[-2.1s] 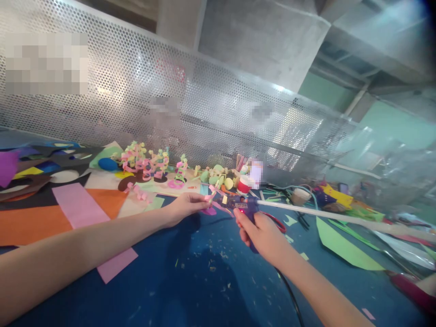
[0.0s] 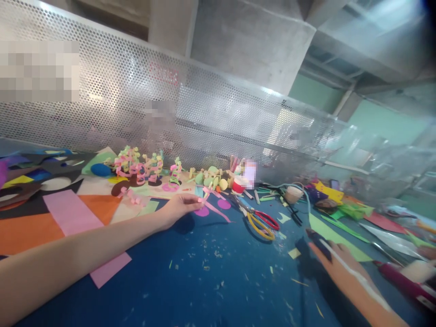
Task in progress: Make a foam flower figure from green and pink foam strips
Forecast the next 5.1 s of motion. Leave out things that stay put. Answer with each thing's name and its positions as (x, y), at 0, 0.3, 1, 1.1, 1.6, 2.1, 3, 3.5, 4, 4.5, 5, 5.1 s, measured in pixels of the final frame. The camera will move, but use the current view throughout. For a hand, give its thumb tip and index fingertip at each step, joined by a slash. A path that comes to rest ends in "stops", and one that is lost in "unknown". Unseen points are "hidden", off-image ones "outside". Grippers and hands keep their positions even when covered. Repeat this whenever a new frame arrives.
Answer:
dark blue hot glue gun: (322, 246) (315, 255) (306, 257) stops
pink and green foam flower figure: (204, 201) (204, 202) (215, 217) (217, 218) (213, 227) (214, 227) (211, 218) (212, 214) (212, 216) (215, 212) stops
left hand: (203, 206)/(204, 202) (203, 206)/(202, 204) (213, 220)/(214, 212) (213, 220)/(215, 213) (211, 231)/(216, 219) (214, 235)/(219, 203) (210, 223)/(212, 207) (211, 220)/(211, 217) (211, 220)/(213, 217) (209, 205)/(213, 210) (215, 218)/(216, 213) (215, 217)/(216, 213)
right hand: (319, 254)/(309, 247) (315, 257)/(317, 249) (224, 233)/(216, 231) (221, 237)/(212, 230) (214, 230)/(217, 232) (211, 226)/(212, 228) (221, 215)/(222, 220) (223, 213)/(221, 220) (215, 225)/(210, 224) (213, 218)/(211, 221) (218, 217)/(216, 216) (226, 220)/(224, 215)

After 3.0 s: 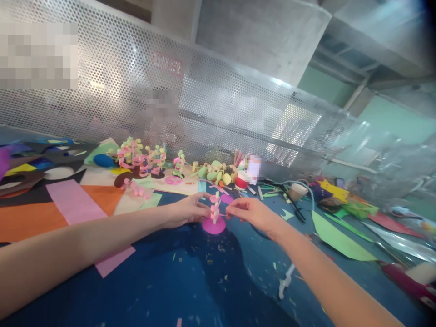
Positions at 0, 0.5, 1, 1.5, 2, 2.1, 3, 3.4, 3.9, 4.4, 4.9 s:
dark blue hot glue gun: (325, 259) (325, 259) (325, 259) (325, 259) (325, 259) (325, 259) (321, 252) (284, 223) (253, 216) (255, 216) (256, 216)
pink and green foam flower figure: (215, 213) (217, 208) (217, 210) (220, 206) (221, 203) (222, 204) (218, 199) stops
left hand: (215, 217)/(216, 201) (216, 214)/(216, 211) (215, 215)/(218, 211) (214, 199)/(217, 204) (220, 212)/(220, 207) stops
right hand: (227, 209)/(226, 215) (228, 208)/(225, 214) (220, 219)/(215, 218) (218, 213)/(216, 215) (223, 211)/(221, 210) (231, 215)/(229, 210) (323, 263)/(317, 256) (272, 225)/(264, 241) (241, 221)/(241, 234) (243, 221)/(245, 239) (244, 221)/(250, 244)

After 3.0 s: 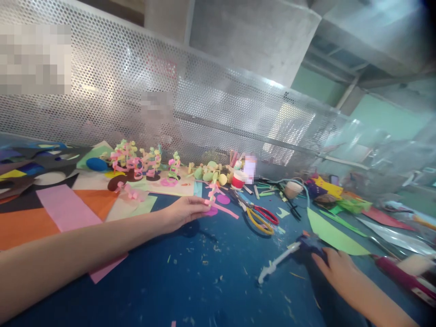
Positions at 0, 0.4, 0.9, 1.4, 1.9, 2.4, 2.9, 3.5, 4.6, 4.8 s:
dark blue hot glue gun: (314, 248) (272, 220) (242, 215) (245, 215) (246, 214) (306, 221) (311, 237) (318, 261) stops
right hand: (317, 259)/(311, 252) (264, 223)/(257, 240) (234, 220)/(235, 233) (236, 221)/(239, 238) (237, 220)/(243, 243) (295, 225)/(292, 242) unknown

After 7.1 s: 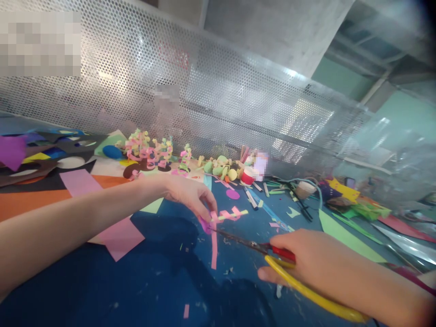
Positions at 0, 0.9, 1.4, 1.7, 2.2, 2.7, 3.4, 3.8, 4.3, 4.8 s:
pink and green foam flower figure: (219, 219) (219, 224) (220, 223) (220, 224) (221, 216) (213, 187) (214, 193) (215, 194) stops
red and yellow handled scissors: (276, 258) (280, 262) (280, 260) (279, 258) (285, 250) (288, 210) (275, 218) stops
left hand: (212, 222)/(218, 221) (213, 232)/(220, 231) (213, 231)/(219, 228) (214, 230)/(220, 228) (215, 226)/(220, 224) (214, 196)/(213, 194) (215, 199)/(214, 196) (217, 203)/(217, 198) stops
right hand: (260, 272)/(287, 273) (269, 284)/(295, 279) (265, 277)/(290, 273) (266, 276)/(290, 271) (273, 269)/(291, 260) (279, 209)/(293, 214) (218, 200)/(218, 198) (222, 204)/(219, 204) (220, 207)/(218, 208) (220, 210)/(220, 212)

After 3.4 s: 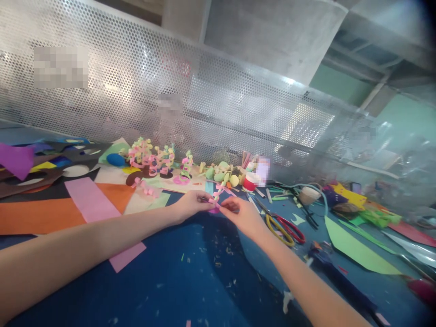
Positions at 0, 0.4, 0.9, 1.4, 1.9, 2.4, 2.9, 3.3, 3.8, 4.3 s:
pink and green foam flower figure: (216, 200) (217, 201) (217, 204) (216, 204) (216, 197) (221, 203) (219, 213) (220, 195) stops
wide pink foam strip: (103, 219) (103, 219) (103, 219) (103, 219) (103, 219) (103, 219) (103, 219) (103, 219) (103, 234) (88, 240)
left hand: (217, 206)/(216, 203) (219, 210)/(218, 205) (219, 211)/(217, 206) (219, 212)/(216, 206) (216, 205)/(217, 199) (219, 211)/(221, 203) (205, 195)/(211, 197) (208, 185)/(203, 186) (102, 237)/(124, 228) (100, 253)/(127, 237)
right hand: (220, 207)/(220, 205) (223, 211)/(221, 212) (222, 215)/(220, 215) (222, 217)/(221, 219) (237, 212)/(237, 197) (223, 212)/(222, 210) (228, 215)/(226, 213) (248, 199)/(242, 210) (215, 226)/(212, 227) (222, 218)/(218, 216)

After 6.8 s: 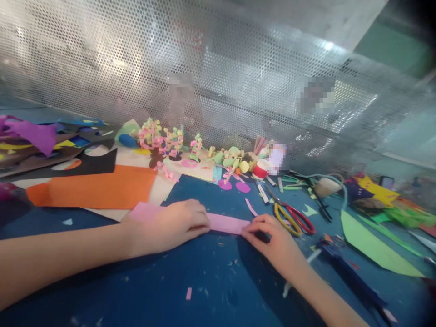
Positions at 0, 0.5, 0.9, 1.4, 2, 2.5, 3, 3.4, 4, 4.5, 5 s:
left hand: (211, 228)/(210, 233) (207, 223)/(215, 217) (206, 225)/(229, 231) (207, 224)/(224, 234) (208, 228)/(225, 234) (206, 228)/(225, 235) (208, 228)/(226, 235) (205, 227)/(225, 234) (201, 229)/(214, 223) (188, 221)/(193, 219) (188, 223)/(196, 218)
right hand: (245, 232)/(245, 236) (244, 229)/(249, 235) (243, 229)/(249, 235) (244, 229)/(247, 233) (229, 227)/(243, 222) (233, 229)/(245, 224) (242, 229)/(247, 219) (254, 229)/(254, 220) (232, 237)/(222, 234) (228, 241)/(213, 232) (218, 249)/(207, 230)

